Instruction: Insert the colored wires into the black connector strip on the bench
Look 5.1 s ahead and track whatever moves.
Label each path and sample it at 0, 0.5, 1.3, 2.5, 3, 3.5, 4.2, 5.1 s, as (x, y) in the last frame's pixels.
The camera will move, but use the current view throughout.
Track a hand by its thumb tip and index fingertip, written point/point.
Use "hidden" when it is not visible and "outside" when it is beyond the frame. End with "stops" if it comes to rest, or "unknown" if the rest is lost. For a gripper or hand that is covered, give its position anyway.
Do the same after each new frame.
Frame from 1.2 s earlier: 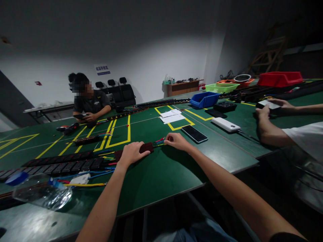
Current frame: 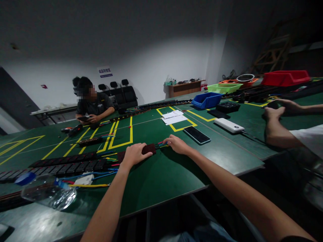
right hand: (168, 142)/(163, 143) (167, 143)/(164, 143) (169, 140)/(170, 140) (170, 140)/(172, 142) (168, 137)/(170, 143) (169, 136)/(171, 143) (169, 135)/(172, 143) (169, 133)/(170, 143)

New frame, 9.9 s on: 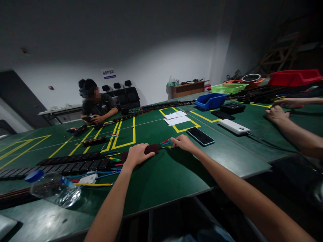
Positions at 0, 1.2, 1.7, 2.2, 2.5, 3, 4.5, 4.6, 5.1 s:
right hand: (171, 139)/(175, 148) (171, 141)/(173, 144) (173, 143)/(173, 143) (173, 142)/(170, 143) (173, 142)/(169, 143) (173, 142)/(171, 142) stops

